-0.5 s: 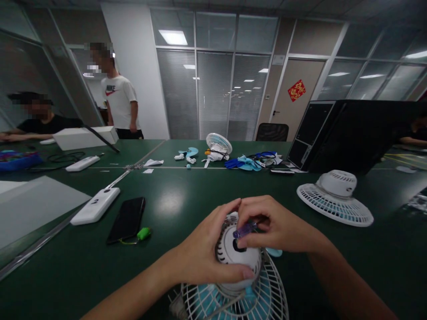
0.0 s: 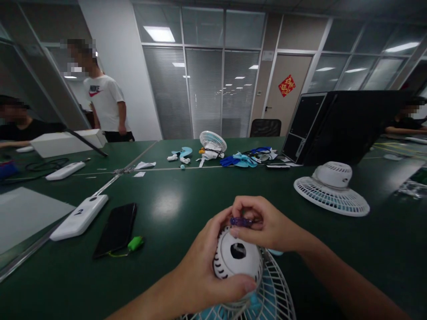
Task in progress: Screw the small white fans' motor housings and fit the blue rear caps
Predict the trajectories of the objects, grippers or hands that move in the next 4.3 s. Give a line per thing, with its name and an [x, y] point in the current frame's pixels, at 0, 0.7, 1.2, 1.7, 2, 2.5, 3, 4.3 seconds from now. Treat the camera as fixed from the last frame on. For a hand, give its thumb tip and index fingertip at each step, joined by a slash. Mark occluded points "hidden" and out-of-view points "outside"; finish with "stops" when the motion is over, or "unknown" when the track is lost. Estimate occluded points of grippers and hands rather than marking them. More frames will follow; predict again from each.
purple-handled screwdriver: [240, 222] [272, 191] [280, 205] [279, 205] [269, 210] [246, 197] [250, 195] [238, 204]
left hand: [258, 291]/[238, 208] [262, 302]/[248, 233] [255, 301]/[241, 235] [259, 300]/[235, 223] [258, 299]/[233, 218] [259, 298]/[238, 220] [257, 298]/[238, 219] [246, 238]/[254, 235]
right hand: [228, 237]/[236, 224] [274, 171]/[253, 176] [293, 191]/[268, 181] [291, 196]/[272, 182] [273, 208]/[255, 192] [234, 194]/[220, 188] [246, 188]/[231, 177] [241, 203]/[220, 179]

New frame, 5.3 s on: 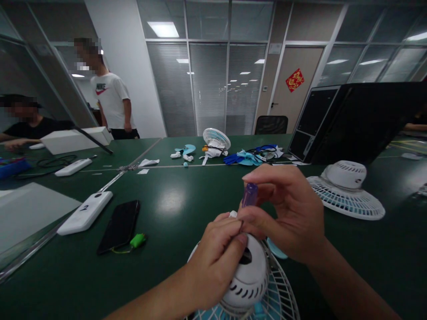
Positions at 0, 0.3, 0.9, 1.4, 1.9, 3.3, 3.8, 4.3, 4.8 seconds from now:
small white fan with blue blades: [245, 283] [244, 283] [245, 284] [240, 282] [240, 280] [241, 274] [240, 269] [239, 276] [245, 284]
purple-handled screwdriver: [248, 203] [246, 210] [244, 211] [239, 218] [237, 213] hidden hidden hidden [294, 223]
left hand: [248, 236]/[274, 240] [242, 239]/[268, 245] [242, 241]/[268, 251] [239, 239]/[265, 249] [238, 237]/[263, 249] [240, 236]/[266, 251] [239, 239]/[263, 254] [241, 237]/[265, 253] [239, 233]/[263, 247]
right hand: [235, 210]/[241, 181] [241, 212]/[228, 192] [246, 213]/[230, 188] [249, 217]/[230, 190] [252, 207]/[228, 183] unknown

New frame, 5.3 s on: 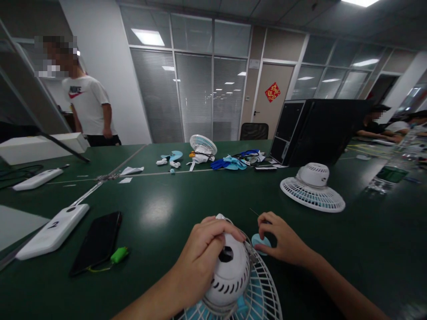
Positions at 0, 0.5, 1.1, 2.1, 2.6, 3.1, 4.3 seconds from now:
small white fan with blue blades: [228, 280] [227, 282] [223, 289] [224, 291] [224, 290] [225, 292] [274, 289]
round light-blue rear cap: [261, 244] [264, 220] [220, 268] [223, 265] [219, 269] [225, 260] [330, 283]
left hand: [224, 233]/[244, 243] [236, 248]/[239, 220] [249, 306]/[231, 201] [250, 290]/[229, 212] [249, 290]/[234, 218] outside/[212, 200] [226, 273]/[222, 246]
right hand: [256, 244]/[262, 241] [262, 215]/[260, 219] [222, 263]/[223, 257] [213, 273]/[231, 252] [224, 269]/[215, 244] outside/[209, 248] [302, 301]/[296, 263]

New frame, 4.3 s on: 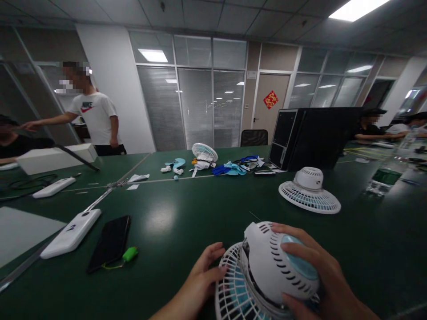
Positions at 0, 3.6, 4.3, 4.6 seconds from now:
small white fan with blue blades: [267, 277] hidden hidden [284, 225]
round light-blue rear cap: [298, 256] hidden hidden [331, 228]
left hand: [225, 267]/[222, 245] [198, 240]/[204, 235] [198, 240]/[203, 234] [197, 235]/[199, 229]

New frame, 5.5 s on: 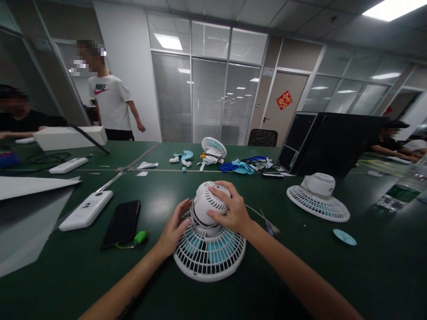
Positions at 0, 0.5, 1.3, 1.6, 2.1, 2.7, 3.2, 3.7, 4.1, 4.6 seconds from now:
round light-blue rear cap: [345, 236] [345, 236] [345, 236] [345, 236] [345, 236] [345, 236] [345, 236] [340, 235] [273, 248] [259, 246]
tiny metal screw: hidden [304, 225] [304, 225] [304, 225] [304, 225] [304, 225] [304, 225] [304, 225] [304, 225] [287, 216]
left hand: [190, 218]/[191, 200] [203, 236]/[196, 200] unknown
right hand: [207, 213]/[206, 190] [213, 220]/[207, 190] [282, 221]/[278, 222] [277, 288]/[267, 288] [163, 242]/[155, 234] [203, 191]/[204, 191] [302, 216]/[300, 213] [333, 234]/[334, 230] [279, 259]/[267, 240] [295, 223]/[295, 211]

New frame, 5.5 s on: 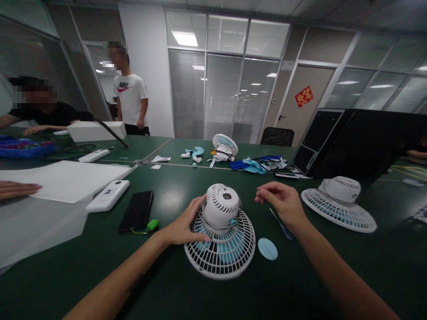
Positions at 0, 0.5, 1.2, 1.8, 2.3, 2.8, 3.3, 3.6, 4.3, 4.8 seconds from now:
purple-handled screwdriver: [282, 226] [282, 226] [282, 226] [282, 226] [282, 226] [282, 224] [279, 185] [281, 157] [255, 154] [272, 149]
round light-blue rear cap: [268, 249] [268, 249] [268, 249] [268, 249] [268, 249] [268, 249] [268, 249] [274, 251] [231, 221] [199, 199]
tiny metal screw: [258, 192] [226, 185] [226, 188] [223, 188] hidden hidden hidden hidden hidden hidden
left hand: [209, 240]/[208, 195] [208, 244]/[210, 197] [224, 222]/[219, 185] [223, 224]/[217, 186] [224, 225]/[218, 186] [232, 222]/[223, 182] [230, 216]/[223, 184] [273, 267]/[274, 253] [298, 278]/[286, 266] [219, 191]/[213, 193]
right hand: [257, 190]/[255, 191] [224, 183]/[225, 186] [229, 187]/[226, 190] [228, 194]/[221, 195] [238, 185]/[229, 176] [284, 230]/[285, 233] [286, 178]/[288, 178] [292, 146]/[293, 150] [258, 143]/[258, 147] [283, 136]/[282, 143]

